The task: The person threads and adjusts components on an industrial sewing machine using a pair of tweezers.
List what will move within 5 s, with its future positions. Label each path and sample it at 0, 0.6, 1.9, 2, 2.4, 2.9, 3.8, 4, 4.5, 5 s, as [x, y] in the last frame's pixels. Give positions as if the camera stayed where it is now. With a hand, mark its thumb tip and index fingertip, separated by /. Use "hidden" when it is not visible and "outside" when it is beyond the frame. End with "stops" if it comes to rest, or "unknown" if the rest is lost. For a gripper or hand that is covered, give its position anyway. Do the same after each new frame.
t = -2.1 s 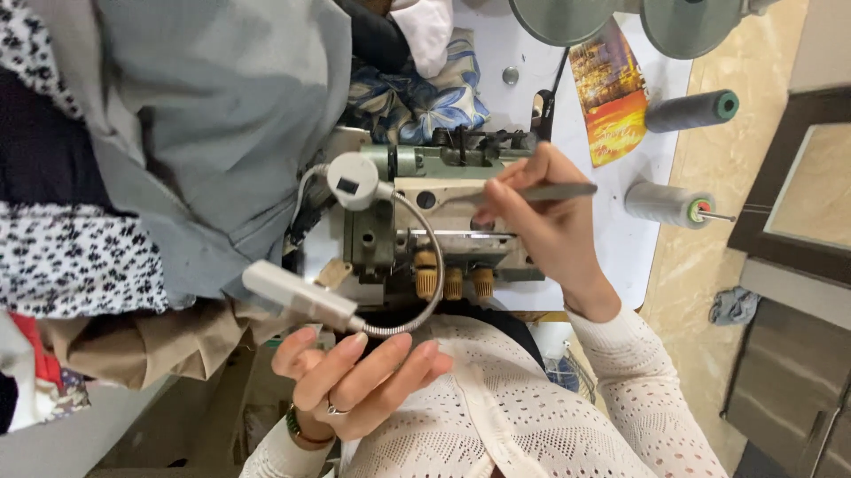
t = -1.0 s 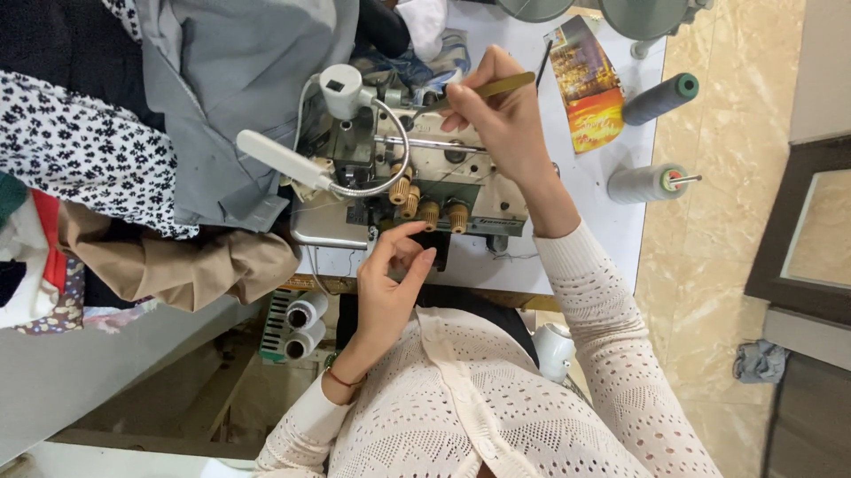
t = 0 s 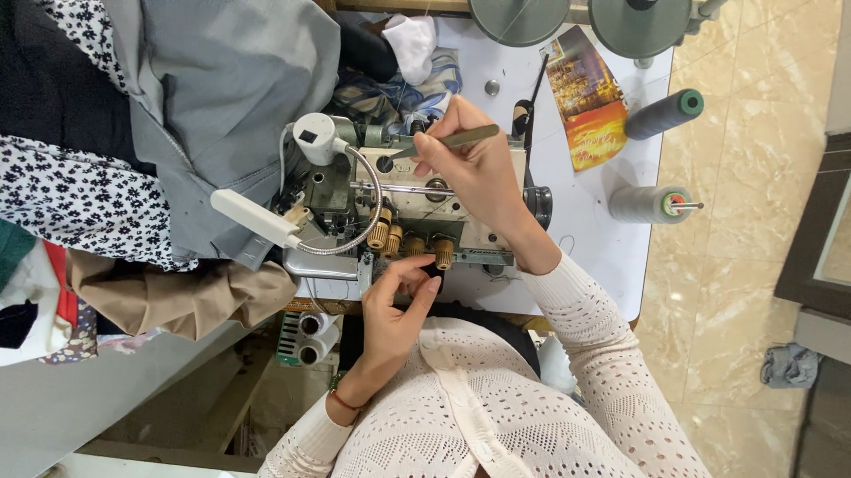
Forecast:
metal tweezers: [443, 143] [444, 148] [510, 233] [512, 238] [505, 241] [501, 239] [444, 191] stops
left hand: [434, 277]/[433, 258] [439, 282]/[439, 266] [431, 243]/[434, 234] [431, 244]/[435, 235] [433, 245]/[436, 237] [431, 244]/[435, 236] [462, 289]/[460, 276] stops
right hand: [419, 139]/[430, 145] [422, 143]/[432, 152] [484, 221]/[504, 230] [486, 224]/[505, 232] [478, 229]/[496, 234] [478, 225]/[495, 235] [422, 171]/[434, 191] stops

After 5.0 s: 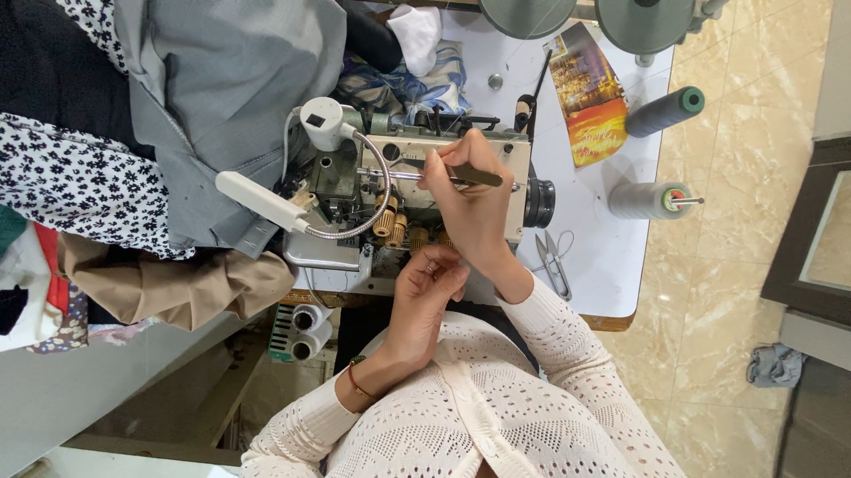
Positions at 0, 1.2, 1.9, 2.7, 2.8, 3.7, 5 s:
metal tweezers: [451, 170] [452, 169] [457, 166] [457, 166] [456, 165] [451, 166] [483, 205]
left hand: [467, 269]/[461, 257] [465, 271]/[459, 261] [467, 271]/[460, 261] [412, 240]/[404, 234] [405, 235]/[396, 230] [388, 191]/[383, 191] [376, 201]/[379, 204]
right hand: [430, 150]/[440, 173] [437, 150]/[446, 165] [439, 146]/[448, 163] [441, 146]/[448, 166] [439, 146]/[446, 165] [433, 150]/[438, 162] [446, 200]/[465, 196]

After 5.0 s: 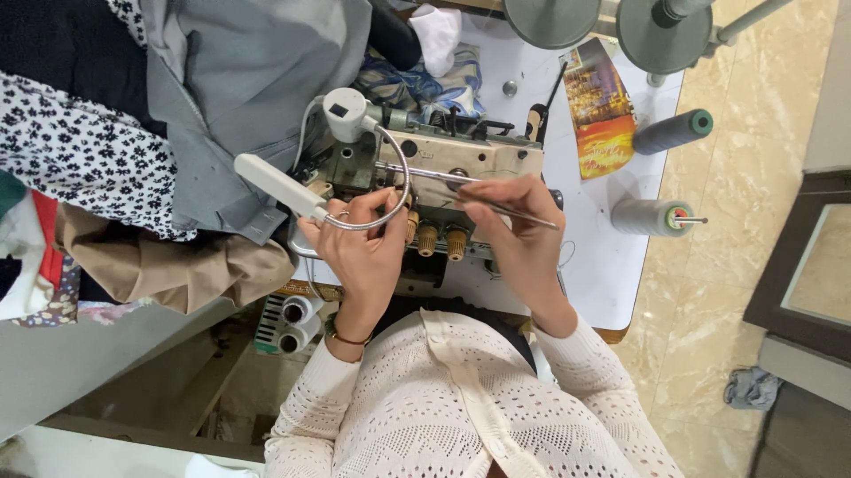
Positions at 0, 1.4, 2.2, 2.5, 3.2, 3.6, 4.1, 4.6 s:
metal tweezers: [499, 207] [525, 211] [517, 214] [514, 212] [500, 226] [495, 228] [493, 231] [489, 237]
left hand: [391, 195]/[394, 198] [436, 188]/[438, 194] [446, 192]/[444, 189] [448, 192]/[444, 188] [438, 193]/[439, 176] [437, 193]/[438, 170] [432, 191]/[456, 160] [438, 198]/[456, 161]
right hand: [463, 199]/[482, 196] [511, 193]/[531, 196] [508, 195]/[526, 205] [504, 193]/[524, 203] [492, 205]/[505, 219] [486, 205]/[497, 219] [484, 209]/[495, 225] [478, 214]/[493, 228]

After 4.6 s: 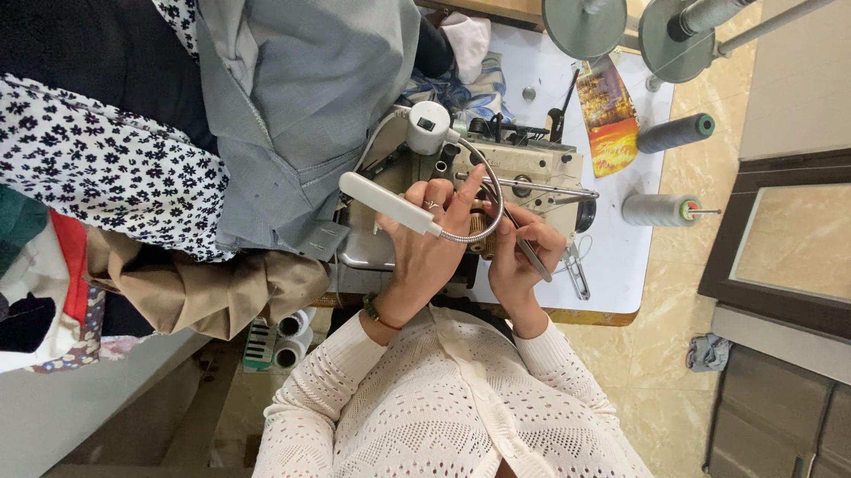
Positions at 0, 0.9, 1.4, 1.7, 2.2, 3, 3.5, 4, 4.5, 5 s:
metal tweezers: [519, 240] [520, 243] [525, 236] [536, 249] [549, 231] [562, 237] [545, 223] [592, 241] [571, 218] [535, 197]
left hand: [459, 204]/[483, 168] [455, 203]/[481, 171] [456, 202]/[470, 166] [461, 210]/[476, 183] [455, 234]/[466, 234] [477, 216]/[475, 207] [483, 205]/[485, 191] [463, 211]/[463, 203] [463, 213]/[464, 209] [464, 216]/[465, 215]
right hand: [506, 219]/[522, 232] [508, 228]/[528, 239] [514, 220]/[530, 229] [529, 231]/[548, 240] [543, 215]/[559, 223] [554, 215]/[575, 223] [537, 209]/[556, 207] [587, 224]/[587, 217] [551, 198]/[573, 191] [513, 185]/[528, 180]

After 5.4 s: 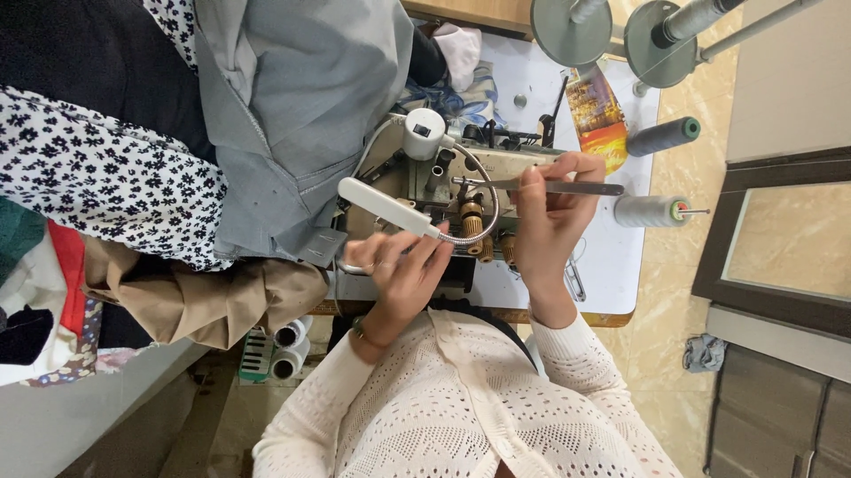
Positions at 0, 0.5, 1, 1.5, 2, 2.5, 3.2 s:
metal tweezers: [548, 186] [542, 179] [551, 186] [539, 206] [524, 199] [524, 214] [518, 216]
left hand: [447, 236]/[442, 242] [472, 177]/[455, 166] [470, 159]/[463, 167] [460, 163]/[445, 176] [457, 157]/[454, 171] [464, 161]/[451, 176] [468, 169]/[458, 180]
right hand: [531, 166]/[551, 170] [534, 160]/[552, 172] [540, 172]/[551, 170] [518, 201]/[535, 203] [504, 182]/[522, 204] [505, 200]/[519, 217] [499, 205]/[514, 223]

